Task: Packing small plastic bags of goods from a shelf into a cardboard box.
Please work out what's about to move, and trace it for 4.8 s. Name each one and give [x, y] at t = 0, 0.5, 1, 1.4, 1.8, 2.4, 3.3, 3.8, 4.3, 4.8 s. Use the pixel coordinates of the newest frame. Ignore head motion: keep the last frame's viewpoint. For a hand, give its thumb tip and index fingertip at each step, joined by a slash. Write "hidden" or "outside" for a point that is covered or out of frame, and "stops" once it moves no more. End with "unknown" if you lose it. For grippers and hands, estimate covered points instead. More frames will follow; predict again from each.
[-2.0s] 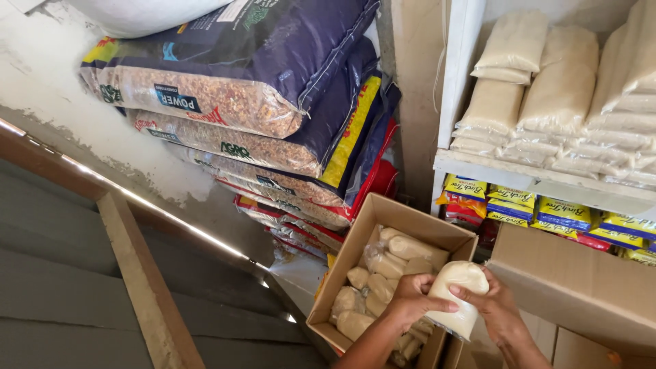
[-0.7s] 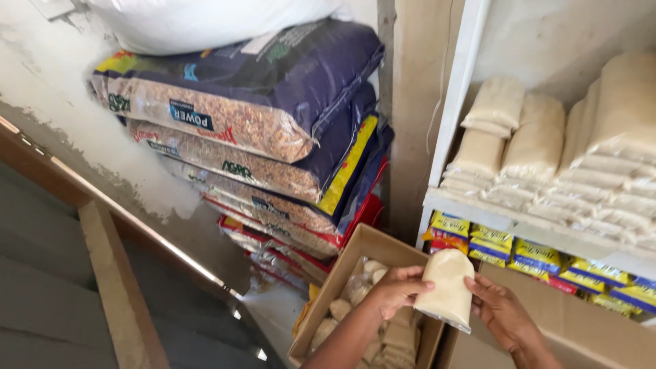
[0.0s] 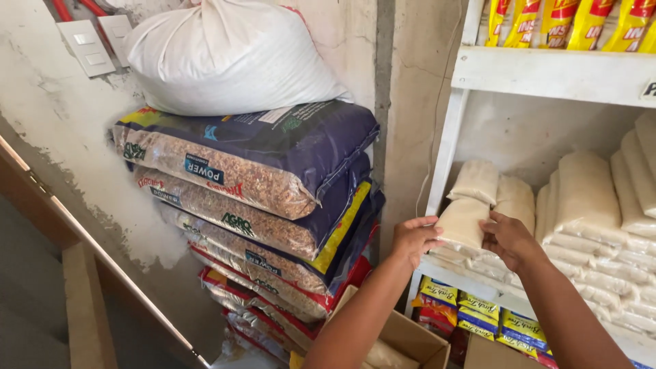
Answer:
small plastic bag of sugar: [461, 225] [463, 227] [458, 220] [452, 213] [466, 222] [467, 229] [447, 234] [467, 240] [475, 248] [477, 254]
left hand: [441, 230]/[438, 220] [443, 230]/[439, 222] [449, 225]/[442, 218] [457, 241]/[462, 218] [471, 251]/[486, 221] [468, 237]/[477, 214] [510, 188]/[493, 178] [493, 201]/[489, 178] stops
right hand: [482, 220]/[479, 212] [493, 211]/[488, 195] [460, 215]/[464, 202] [464, 216]/[460, 201] [465, 185]/[462, 178] [474, 192]/[465, 179] [458, 234]/[461, 211] [485, 155]/[499, 155] [461, 157]/[467, 176] [464, 156]/[473, 174]

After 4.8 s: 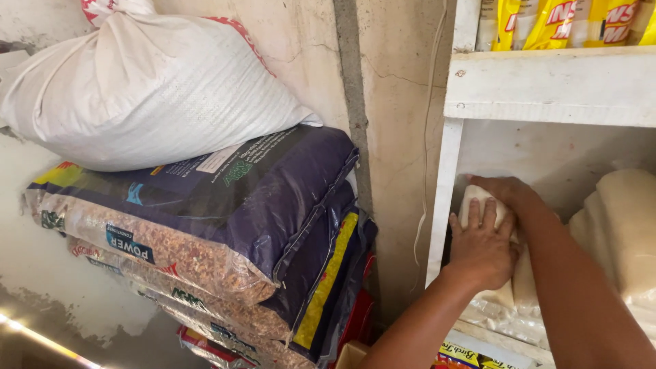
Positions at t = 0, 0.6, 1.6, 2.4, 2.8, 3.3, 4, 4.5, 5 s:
small plastic bag of sugar: [497, 290] [478, 263] [489, 273] stops
left hand: [519, 247]/[510, 210] [512, 315]/[520, 270] outside outside outside outside outside outside outside
right hand: [469, 176]/[482, 195] [520, 349]/[524, 318] outside outside outside outside outside outside outside

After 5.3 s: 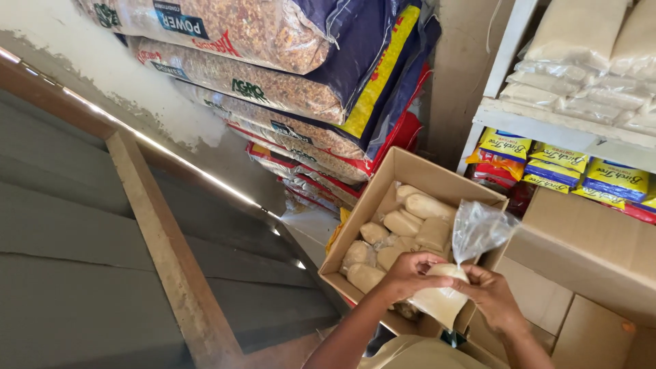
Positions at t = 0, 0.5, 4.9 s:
small plastic bag of sugar: [443, 292] [442, 269] [537, 264]
left hand: [447, 283]/[446, 265] [432, 246]/[430, 242] [505, 241]/[507, 236]
right hand: [453, 281]/[450, 271] [442, 281]/[437, 275] outside

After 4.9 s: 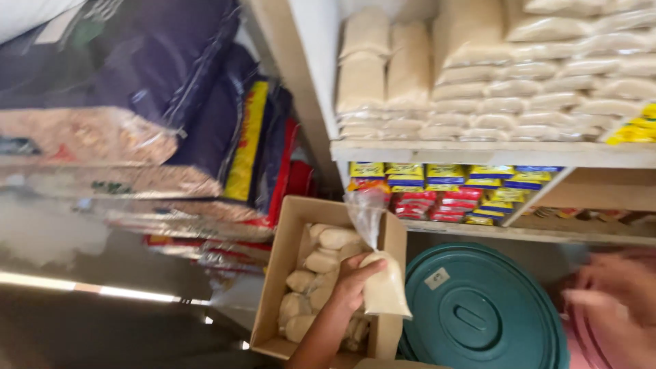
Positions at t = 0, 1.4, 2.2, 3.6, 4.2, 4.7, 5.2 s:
small plastic bag of sugar: [384, 285] [382, 291] [384, 282] [389, 304] [377, 258] [357, 237] [362, 146]
left hand: [382, 264]/[384, 258] [386, 288]/[382, 269] [391, 299]/[386, 278] [392, 299]/[389, 273] [374, 253]/[366, 228] [358, 228]/[358, 214] [358, 153]/[355, 135]
right hand: [521, 292]/[535, 256] [388, 306]/[385, 290] [394, 286]/[393, 278] [411, 276]/[396, 272] [388, 248]/[384, 236] [371, 234]/[367, 222] [373, 149]/[379, 133]

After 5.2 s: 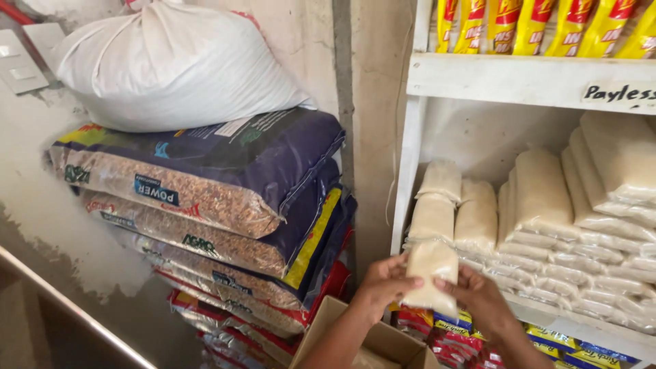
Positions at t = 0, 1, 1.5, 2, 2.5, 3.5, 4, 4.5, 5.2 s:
small plastic bag of sugar: [432, 275] [472, 186] [481, 198] [475, 197] [475, 195] [482, 194] stops
left hand: [421, 278]/[417, 260] [468, 183]/[459, 178] [465, 185]/[463, 182] [459, 185]/[456, 173] [455, 180]/[449, 168] [443, 207]/[444, 189] [438, 263]/[444, 240] outside outside
right hand: [435, 278]/[439, 265] [485, 177]/[491, 172] [479, 185]/[483, 186] [471, 197]/[468, 186] [477, 185]/[471, 175] [470, 209]/[471, 211] [450, 264]/[449, 260] outside outside

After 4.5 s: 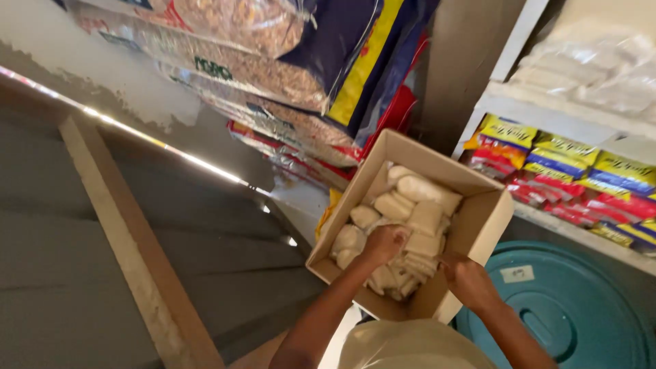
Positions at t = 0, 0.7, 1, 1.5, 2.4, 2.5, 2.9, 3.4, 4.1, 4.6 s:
small plastic bag of sugar: hidden [354, 251] [356, 255] [382, 249] [445, 282] [447, 284] [446, 283] [450, 264] [449, 250] [449, 241]
left hand: [403, 237]/[409, 232] [373, 255]/[374, 247] [376, 258]/[377, 251] [382, 253]/[377, 243] [444, 292]/[447, 272] [448, 294]/[452, 272] [456, 275]/[461, 263] [457, 257]/[458, 247] [454, 251]/[453, 228] [443, 240]/[446, 220]
right hand: [445, 265]/[439, 258] [443, 273]/[436, 265] [440, 272]/[434, 267] [424, 264]/[423, 247] [457, 269]/[454, 272] [459, 271]/[455, 273] [520, 262]/[530, 239] [456, 262]/[471, 238] [470, 243]/[463, 234] [459, 257]/[458, 242]

